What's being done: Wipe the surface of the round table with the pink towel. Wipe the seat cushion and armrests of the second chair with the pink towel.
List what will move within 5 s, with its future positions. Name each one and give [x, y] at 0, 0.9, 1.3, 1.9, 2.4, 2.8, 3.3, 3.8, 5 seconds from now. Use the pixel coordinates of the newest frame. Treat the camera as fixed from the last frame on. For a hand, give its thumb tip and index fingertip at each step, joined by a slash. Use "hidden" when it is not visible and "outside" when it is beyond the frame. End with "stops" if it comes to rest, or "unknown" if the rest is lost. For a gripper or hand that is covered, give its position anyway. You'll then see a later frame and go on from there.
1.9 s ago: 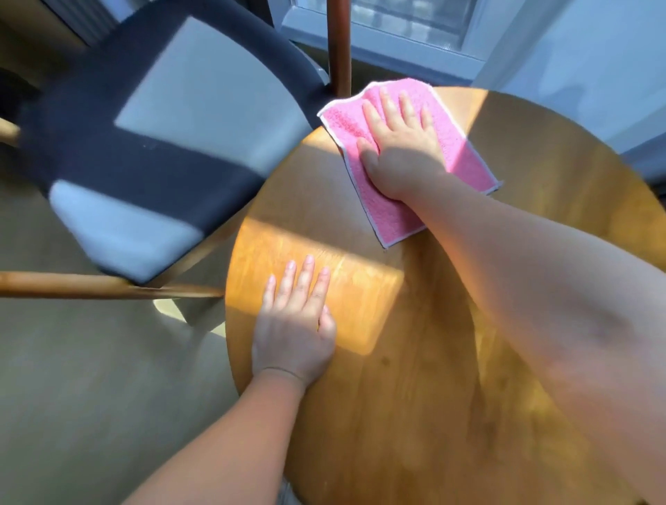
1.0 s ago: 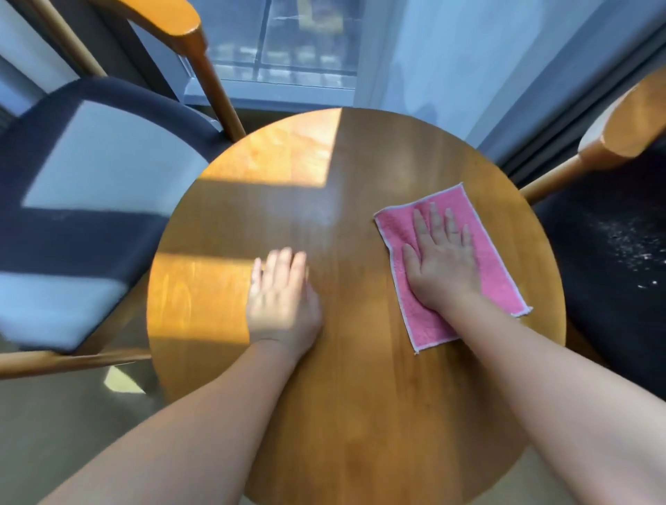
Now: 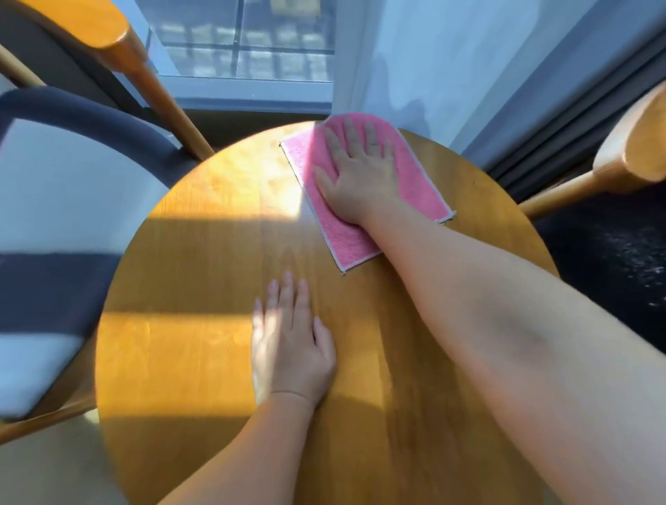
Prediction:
pink towel: [364, 187] [529, 331] [462, 207] [401, 239] [269, 419] outside hidden hidden hidden
left hand: [314, 319]/[298, 285] [313, 319]/[294, 281] [313, 319]/[295, 285] [273, 341]/[281, 312] outside outside unknown
right hand: [321, 165]/[333, 128] [507, 289]/[549, 263] [416, 171]/[442, 140] [349, 231]/[359, 187] [203, 425]/[208, 368] outside unknown

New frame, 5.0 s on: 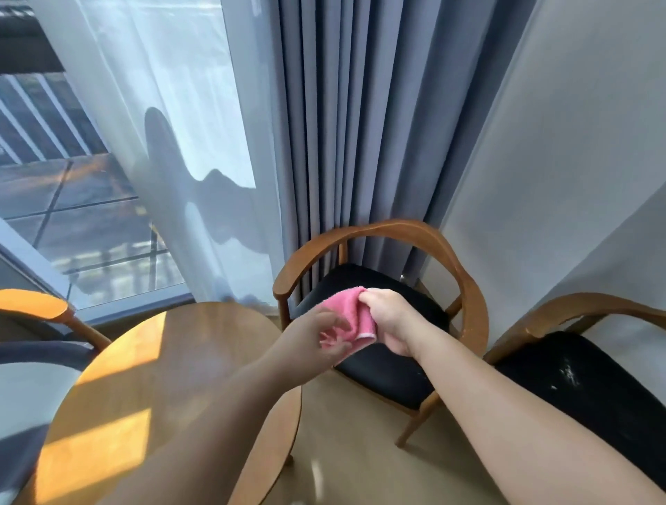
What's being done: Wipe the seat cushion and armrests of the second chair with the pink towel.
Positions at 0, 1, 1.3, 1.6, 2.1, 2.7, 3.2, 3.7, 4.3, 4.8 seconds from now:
pink towel: [349, 318] [340, 273] [324, 274] [315, 305] [305, 299] [310, 331] [318, 288] [328, 295] [330, 335] [329, 333]
left hand: [353, 343]/[357, 331] [299, 262]/[300, 257] [296, 266]/[293, 263] [293, 271]/[290, 258] [294, 270]/[290, 260] [298, 276]/[301, 264] [297, 276]/[301, 263] [298, 274]/[302, 262] [318, 260]/[322, 248] [318, 258]/[323, 246]
right hand: [360, 293]/[342, 304] [349, 269]/[338, 266] [331, 274]/[323, 274] [311, 320]/[308, 310] [297, 307]/[301, 305] [308, 343]/[300, 330] [311, 288]/[311, 286] [320, 301]/[322, 290] [322, 345]/[323, 334] [325, 345]/[322, 329]

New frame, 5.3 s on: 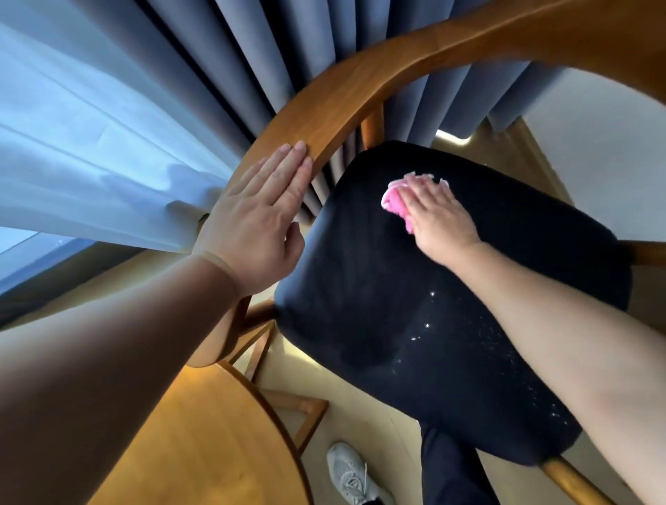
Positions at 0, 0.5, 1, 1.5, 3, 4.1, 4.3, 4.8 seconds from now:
pink towel: [412, 200] [413, 193] [335, 274] [391, 159] [411, 338] [423, 334] [416, 387] [430, 370]
left hand: [294, 218]/[306, 155] [293, 219]/[305, 156] [293, 221]/[305, 157] [293, 220]/[304, 157] [334, 354]/[357, 306] [335, 356]/[356, 307] [336, 357]/[355, 307] [365, 347]/[394, 309]
right hand: [412, 221]/[403, 186] [417, 213]/[396, 186] [346, 295]/[321, 288] [394, 173]/[369, 159] [422, 358]/[397, 356] [432, 370]/[401, 338] [423, 418]/[388, 390] [443, 397]/[414, 379]

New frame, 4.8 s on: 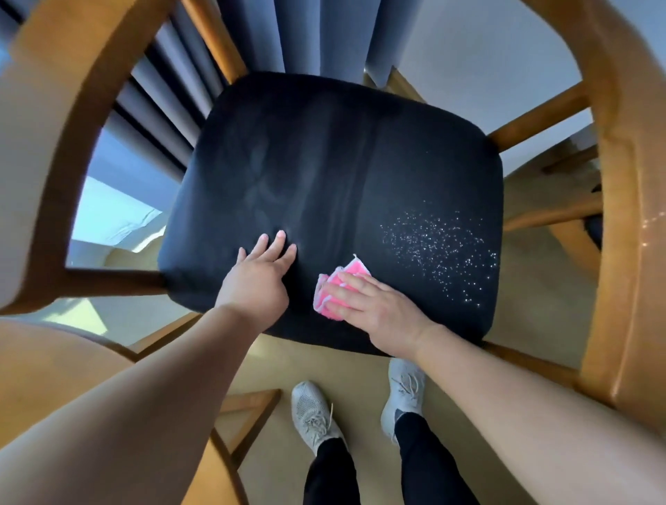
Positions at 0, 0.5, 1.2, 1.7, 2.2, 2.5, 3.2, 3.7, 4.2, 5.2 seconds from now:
pink towel: [344, 289] [388, 126] [386, 213] [376, 343] [381, 303] [411, 203] [446, 159] [451, 302] [467, 197] [458, 333]
left hand: [268, 279]/[292, 235] [269, 279]/[291, 234] [273, 288]/[293, 239] [279, 288]/[291, 237] [326, 259]/[331, 228] stops
right hand: [362, 310]/[332, 304] [412, 148]/[373, 133] [400, 236]/[369, 212] [392, 368]/[360, 343] [395, 326]/[372, 302] [415, 233]/[408, 196] [441, 189]/[443, 144] [446, 340]/[444, 295] [454, 239]/[462, 189] [447, 373]/[455, 315]

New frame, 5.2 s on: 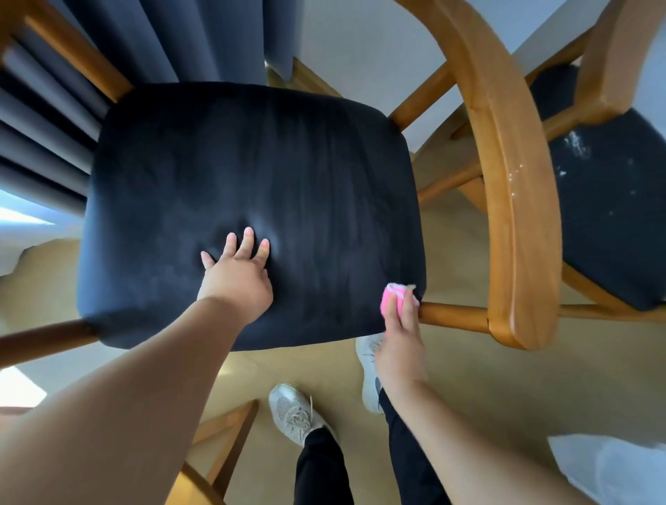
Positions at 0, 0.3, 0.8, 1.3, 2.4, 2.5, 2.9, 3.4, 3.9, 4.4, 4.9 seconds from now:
pink towel: [399, 301] [393, 230] [383, 147] [339, 106] [336, 41] hidden hidden hidden hidden outside outside
left hand: [259, 267]/[261, 235] [255, 259]/[263, 229] [261, 246]/[273, 204] [265, 247]/[273, 205] unknown
right hand: [397, 339]/[392, 286] [391, 266]/[389, 218] [387, 180]/[373, 132] [350, 138]/[331, 99] unknown

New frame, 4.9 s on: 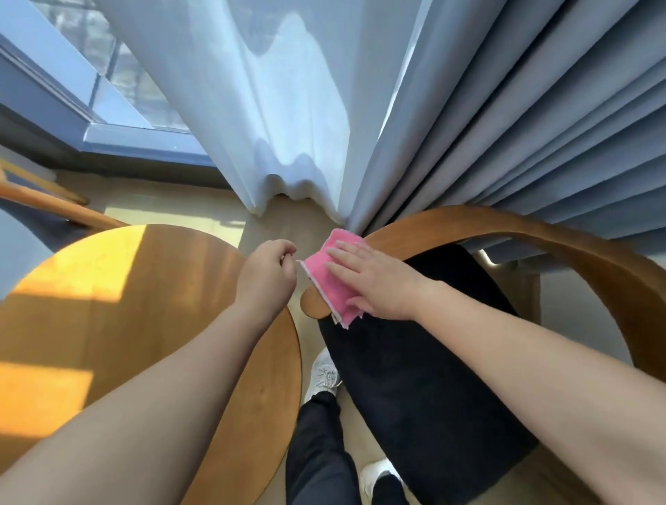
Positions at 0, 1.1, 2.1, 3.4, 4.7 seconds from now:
pink towel: [336, 275] [413, 241] [483, 228] [633, 283] outside
left hand: [285, 254]/[294, 248] [382, 262]/[387, 246] [436, 255]/[458, 219] [438, 258]/[462, 218] [605, 315]/outside
right hand: [345, 302]/[325, 256] [399, 224]/[402, 216] [479, 212]/[482, 198] [608, 273]/[652, 250] [657, 336]/outside

